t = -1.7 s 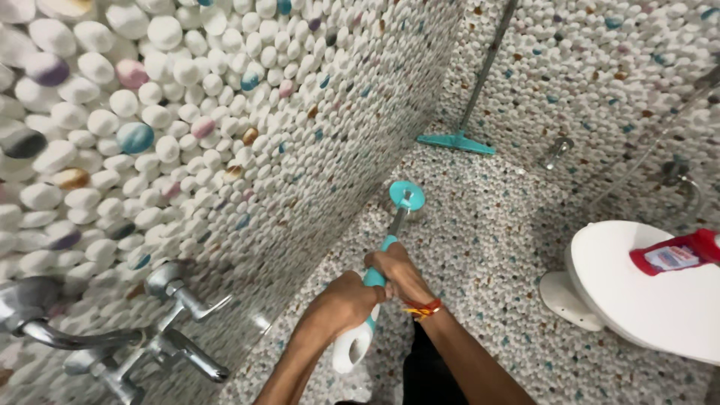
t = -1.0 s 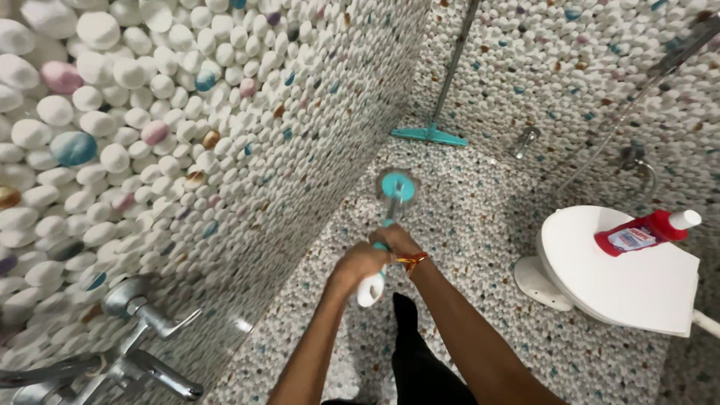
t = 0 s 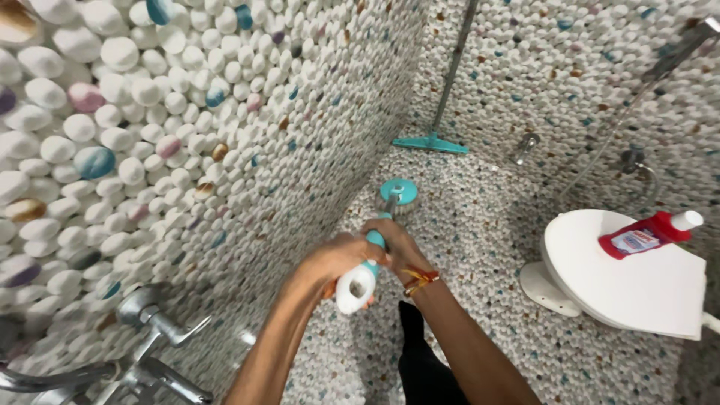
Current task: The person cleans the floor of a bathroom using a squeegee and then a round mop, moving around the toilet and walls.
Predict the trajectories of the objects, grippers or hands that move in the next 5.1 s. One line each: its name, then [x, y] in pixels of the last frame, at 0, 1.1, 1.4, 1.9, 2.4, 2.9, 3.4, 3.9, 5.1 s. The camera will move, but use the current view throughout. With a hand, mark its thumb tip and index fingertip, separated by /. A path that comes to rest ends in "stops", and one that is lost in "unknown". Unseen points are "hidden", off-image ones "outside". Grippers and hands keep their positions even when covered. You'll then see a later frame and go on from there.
round spin mop with teal handle: [386, 215] [388, 214] [390, 250] [397, 236] [406, 210] [395, 231] [370, 296] [358, 247] [354, 212]
left hand: [382, 260]/[372, 270] [386, 299]/[372, 306] [406, 309]/[404, 322] [395, 291]/[405, 310] [413, 266]/[421, 282] [394, 296]/[401, 314] [365, 385]/[363, 403] [342, 345]/[327, 306] [338, 269]/[323, 261]
right hand: [367, 226]/[368, 230] [368, 241]/[368, 246] [381, 270]/[381, 280] [385, 269]/[389, 276] [399, 246]/[405, 255] [380, 273]/[391, 279] [353, 351]/[359, 356] [334, 278]/[339, 288] [325, 244]/[328, 257]

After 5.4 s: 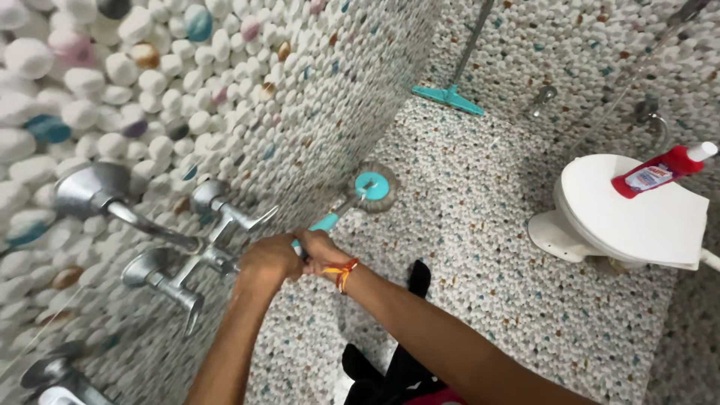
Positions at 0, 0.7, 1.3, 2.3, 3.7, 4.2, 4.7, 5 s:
round spin mop with teal handle: [340, 210] [377, 212] [395, 200] [376, 228] [372, 233] [366, 234] [350, 263] [384, 216]
left hand: [294, 274]/[291, 246] [362, 265]/[351, 260] [365, 251]/[368, 235] [362, 278]/[359, 268] [363, 278]/[359, 276] [339, 285]/[339, 269] [299, 332]/[304, 303] [364, 267]/[364, 260]
right hand: [295, 231]/[294, 240] [356, 240]/[357, 253] [409, 254]/[406, 248] [384, 253]/[389, 255] [419, 246]/[423, 255] [453, 267]/[455, 274] [409, 263]/[415, 272] [428, 248]/[433, 259]

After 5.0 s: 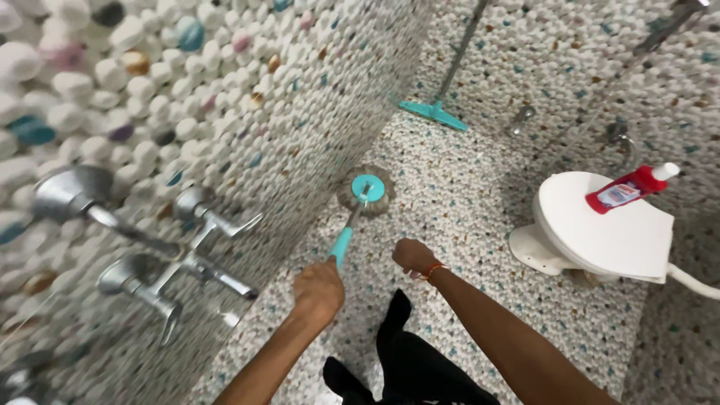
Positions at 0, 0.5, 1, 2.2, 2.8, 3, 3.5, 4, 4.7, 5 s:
round spin mop with teal handle: [351, 222] [365, 190] [363, 214] [414, 170] [446, 153] [461, 151] [464, 149] [434, 106] [441, 43] [441, 54]
left hand: [329, 275]/[330, 267] [334, 254]/[340, 225] [304, 281]/[325, 244] [376, 231]/[384, 203] [392, 198]/[408, 180] [413, 197]/[426, 177] [404, 187]/[418, 166] [360, 108]/[358, 98] [371, 6]/outside [372, 20]/[374, 15]
right hand: [396, 254]/[400, 265] [435, 254]/[436, 258] [392, 258]/[397, 266] [434, 261]/[435, 268] [434, 218]/[428, 217] [438, 212]/[431, 210] [455, 214]/[451, 219] [447, 194]/[443, 201] [441, 115]/[436, 121] [443, 125]/[438, 134]

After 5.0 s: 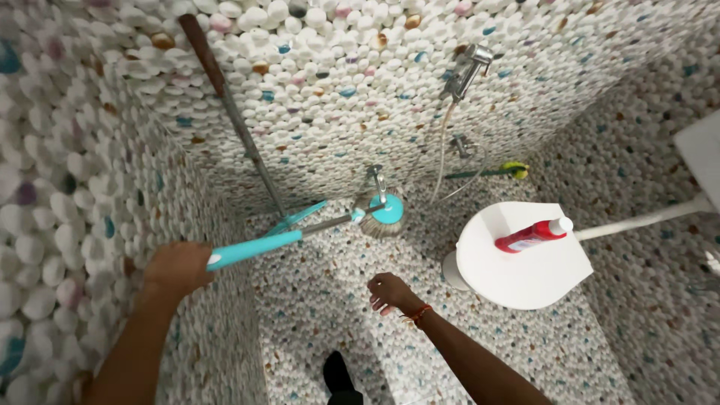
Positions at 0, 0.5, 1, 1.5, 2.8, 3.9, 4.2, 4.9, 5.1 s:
round spin mop with teal handle: [309, 231] [371, 207] [398, 200] [355, 203] [463, 200] [408, 217] [447, 208] [378, 214] [374, 214]
left hand: [206, 275]/[203, 262] [297, 236]/[294, 227] [321, 221]/[321, 218] [246, 231]/[249, 216] [410, 222]/[411, 222] [332, 226]/[334, 221] [389, 227]/[389, 226] [280, 224]/[281, 215] [274, 223]/[276, 216]
right hand: [369, 285]/[368, 290] [390, 281]/[388, 283] [414, 277]/[409, 280] [410, 274]/[406, 277] [451, 298]/[446, 297] [413, 254]/[408, 254] [426, 249]/[421, 247] [390, 213]/[388, 208] [412, 193]/[407, 190]

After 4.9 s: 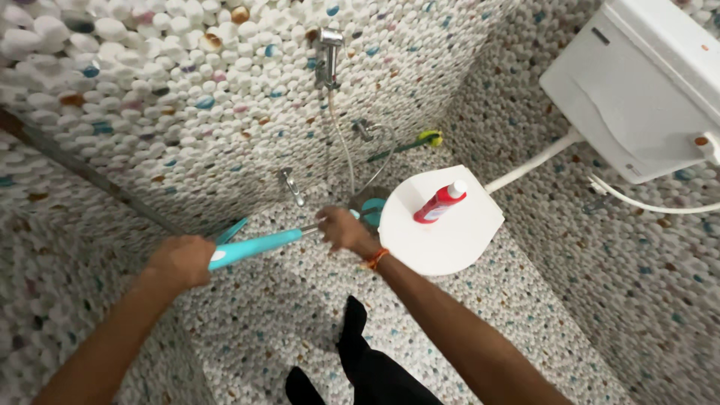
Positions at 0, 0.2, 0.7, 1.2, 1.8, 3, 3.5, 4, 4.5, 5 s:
round spin mop with teal handle: [307, 230] [302, 232] [350, 228] [382, 200] [367, 225] [376, 171] [282, 206] [327, 186] [377, 161] [336, 197]
left hand: [201, 272]/[202, 262] [193, 274]/[193, 266] [303, 273]/[301, 269] [342, 238]/[341, 234] [301, 276]/[301, 273] [341, 203]/[340, 203] [169, 230]/[173, 227] [249, 209]/[248, 207] [341, 191]/[341, 193] [262, 241]/[260, 236]
right hand: [320, 225]/[317, 220] [335, 199]/[331, 197] [354, 207]/[349, 205] [407, 214]/[400, 212] [385, 216]/[378, 217] [390, 206]/[385, 205] [336, 224]/[332, 222] [348, 212]/[344, 212] [386, 209]/[382, 210] [359, 218]/[355, 218]

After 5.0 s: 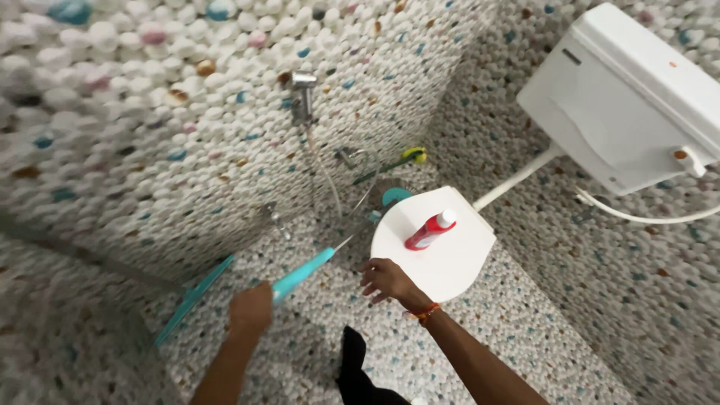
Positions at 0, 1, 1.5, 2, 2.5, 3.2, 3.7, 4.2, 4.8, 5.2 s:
round spin mop with teal handle: [338, 246] [370, 256] [327, 279] [296, 313] [365, 309] [350, 330] [359, 353] [440, 385] [361, 359] [384, 369]
left hand: [264, 303]/[262, 297] [332, 315]/[325, 308] [262, 347]/[260, 344] outside/[221, 402] [393, 402]/[377, 394] outside outside outside outside outside
right hand: [367, 276]/[362, 274] [365, 299]/[360, 297] [331, 319]/[326, 319] [290, 361]/[284, 355] [359, 369]/[362, 376] outside/[371, 392] outside/[411, 381] outside [431, 401]/[434, 379] outside/[462, 386]

